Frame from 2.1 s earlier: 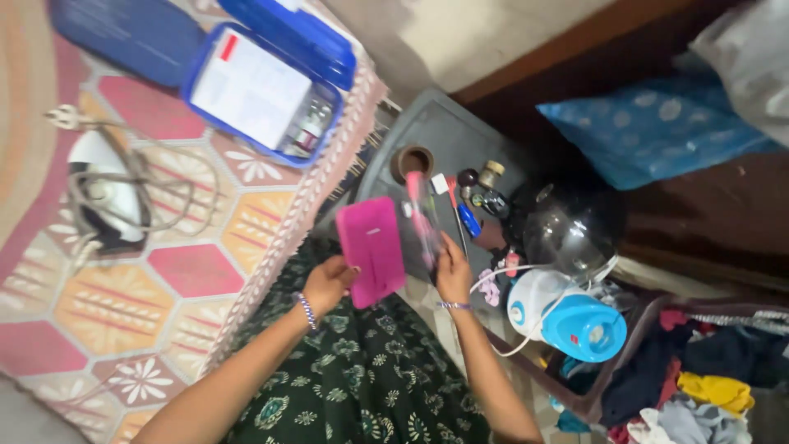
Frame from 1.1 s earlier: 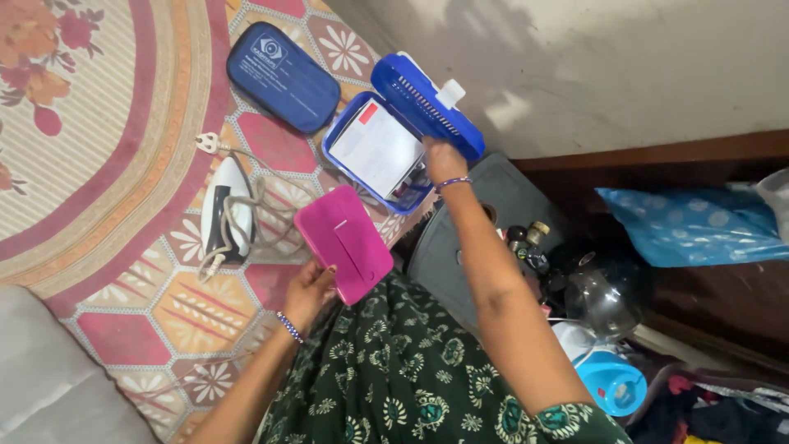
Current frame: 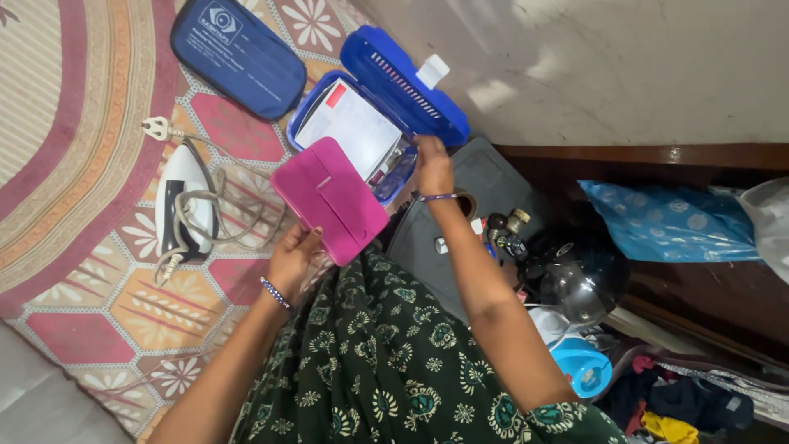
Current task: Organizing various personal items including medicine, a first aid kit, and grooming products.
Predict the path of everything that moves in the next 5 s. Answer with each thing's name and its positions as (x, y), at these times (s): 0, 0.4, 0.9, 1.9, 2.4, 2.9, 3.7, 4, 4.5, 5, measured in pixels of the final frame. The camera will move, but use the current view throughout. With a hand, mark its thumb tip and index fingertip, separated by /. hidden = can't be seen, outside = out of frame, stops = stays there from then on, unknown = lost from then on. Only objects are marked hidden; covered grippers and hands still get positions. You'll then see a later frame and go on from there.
blue plastic basket with hinged lid: (370, 123) (370, 126) (367, 123) (369, 126) (361, 125) (361, 125) (368, 128) (372, 130) (374, 142) (373, 152)
pink and black comb: hidden hidden hidden hidden (395, 163) (409, 131) hidden hidden hidden hidden
right hand: (422, 144)/(418, 136) (422, 163)/(419, 138) (420, 152)/(422, 145) (433, 153)/(435, 145) (429, 134)/(417, 112) (424, 127)/(419, 114) (380, 114)/(376, 91) (371, 101)/(359, 80) (369, 112)/(339, 84) (354, 121)/(336, 103)

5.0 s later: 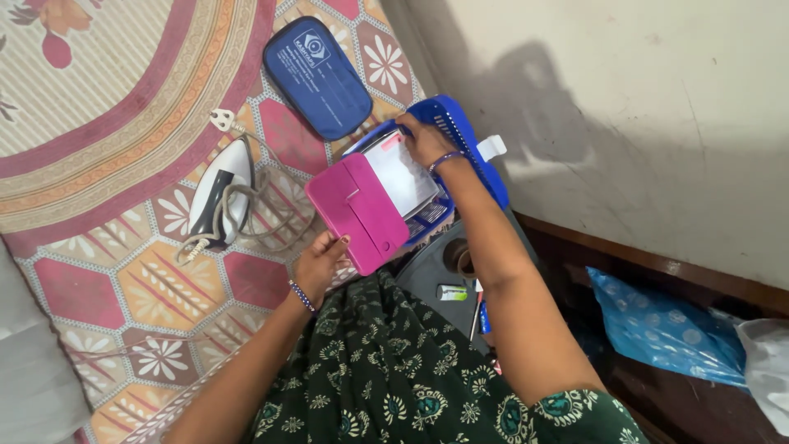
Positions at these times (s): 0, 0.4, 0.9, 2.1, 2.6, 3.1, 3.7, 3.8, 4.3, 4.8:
pink flat case: (356, 213) (359, 216) (374, 194) (365, 187) (371, 189) (389, 190) hidden hidden hidden hidden
blue plastic basket with hinged lid: (417, 173) (417, 177) (423, 186) (426, 185) (431, 190) (401, 177) (382, 177) (381, 175) (384, 166) (403, 146)
left hand: (344, 240)/(350, 236) (348, 241)/(353, 241) (362, 219)/(361, 223) (355, 208)/(359, 206) (359, 209)/(362, 208) (376, 213)/(362, 204) (341, 184)/(335, 184) (364, 192)/(340, 182) (362, 185)/(344, 178) (387, 164)/(384, 157)
right hand: (408, 141)/(397, 121) (408, 140)/(395, 124) (400, 148)/(395, 134) (406, 147)/(401, 135) (410, 154)/(402, 134) (457, 195)/(499, 168) (376, 248)/(385, 209) (376, 246)/(384, 207) (373, 231)/(387, 192) (413, 202)/(433, 159)

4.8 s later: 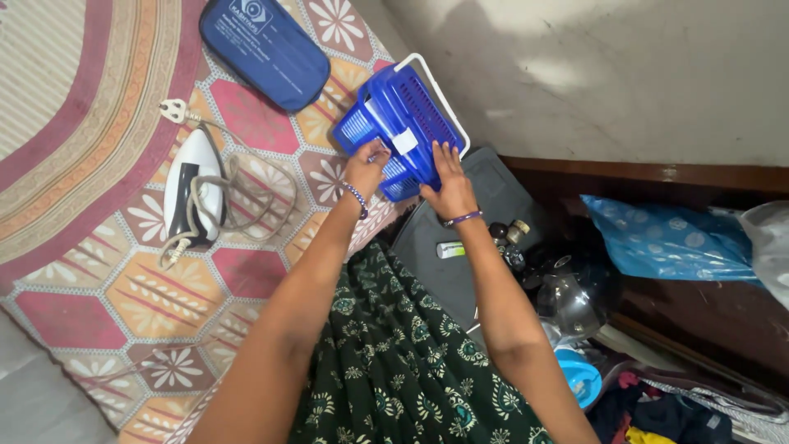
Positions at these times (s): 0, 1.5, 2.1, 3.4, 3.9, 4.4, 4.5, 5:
left hand: (387, 151)/(382, 143) (404, 125)/(377, 126) (390, 144)/(369, 147) (387, 155)/(371, 157) (386, 147)/(376, 150) (409, 129)/(387, 137) (411, 128)/(389, 135) (415, 137)/(423, 70)
right hand: (422, 188)/(436, 140) (427, 189)/(433, 143) (382, 174)/(420, 142) (401, 162)/(417, 139) (412, 191)/(430, 149) (432, 181)/(448, 151) (433, 179)/(449, 150) (438, 175)/(453, 148)

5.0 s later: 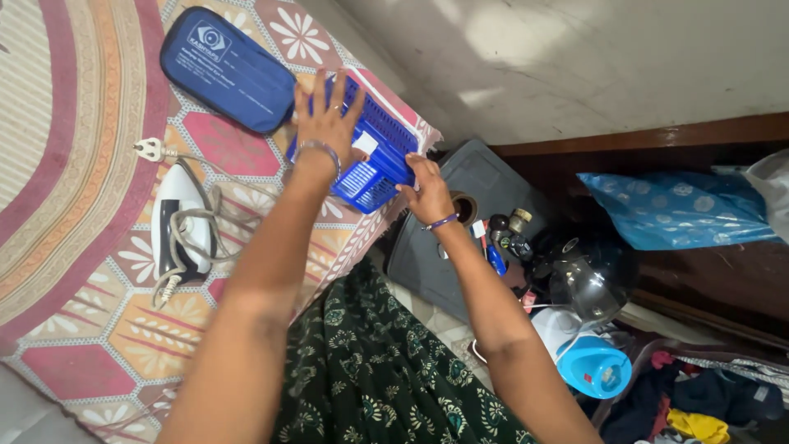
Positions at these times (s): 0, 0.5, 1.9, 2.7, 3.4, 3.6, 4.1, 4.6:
blue plastic basket with hinged lid: (362, 142) (365, 138) (362, 141) (365, 143) (367, 145) (353, 156) (338, 181) (337, 177)
left hand: (365, 155)/(357, 87) (356, 165)/(362, 118) (353, 156)/(369, 120) (354, 155)/(369, 123) (346, 172)/(366, 129) (325, 191)/(343, 155) (307, 216)/(296, 204) (298, 212)/(300, 205)
right hand: (400, 188)/(409, 158) (398, 188)/(406, 158) (377, 166)/(384, 139) (363, 160)/(388, 119) (368, 170)/(380, 143) (362, 205)/(362, 172) (361, 239)/(359, 221) (384, 242)/(377, 211)

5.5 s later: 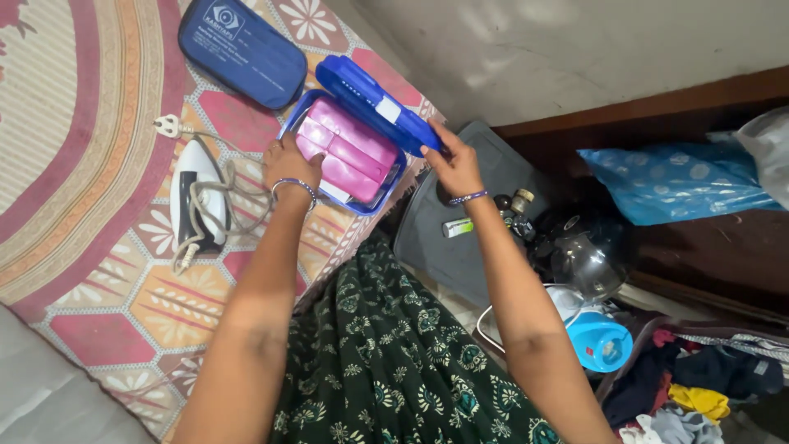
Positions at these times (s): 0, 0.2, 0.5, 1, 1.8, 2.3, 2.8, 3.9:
pink flat case: (346, 150) (350, 152) (319, 209) (272, 256) (278, 239) stops
blue plastic basket with hinged lid: (355, 138) (354, 138) (350, 138) (340, 155) (341, 155) (339, 154) (347, 141) (363, 127)
left hand: (324, 155)/(289, 134) (324, 155)/(303, 145) (272, 201)/(275, 196) (264, 213)/(251, 205) (324, 184)/(318, 190) (322, 183)/(321, 185) (298, 163)/(301, 175) (319, 96)/(319, 98)
right hand: (425, 152)/(430, 122) (425, 144)/(432, 117) (424, 150)/(432, 122) (370, 221)/(374, 185) (317, 200)/(338, 154) (321, 198)/(334, 155) (366, 203)/(363, 164) (430, 118)/(431, 102)

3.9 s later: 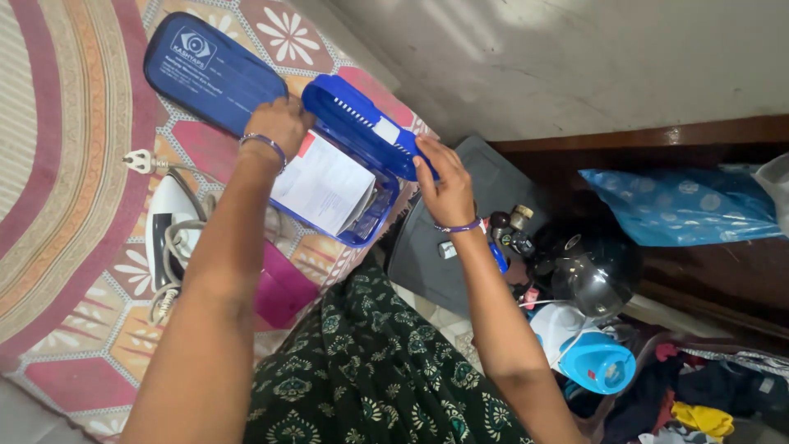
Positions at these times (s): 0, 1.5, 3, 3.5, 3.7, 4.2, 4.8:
pink flat case: (279, 286) (279, 286) (277, 274) (259, 181) (282, 141) (308, 148) hidden
blue plastic basket with hinged lid: (345, 166) (339, 159) (330, 134) stops
pink and black comb: hidden (292, 294) (287, 272) (274, 185) (286, 145) (286, 143) hidden
left hand: (300, 125)/(301, 127) (310, 206)/(323, 174) (288, 268)/(272, 266) (250, 179)/(244, 178) (254, 142)/(258, 153) (261, 154)/(256, 163) (461, 352)/(455, 353)
right hand: (418, 159)/(420, 142) (333, 228)/(335, 182) (372, 203)/(364, 208) (356, 249)/(362, 229) (357, 267)/(365, 245) (412, 336)/(419, 320) (500, 372)/(503, 357)

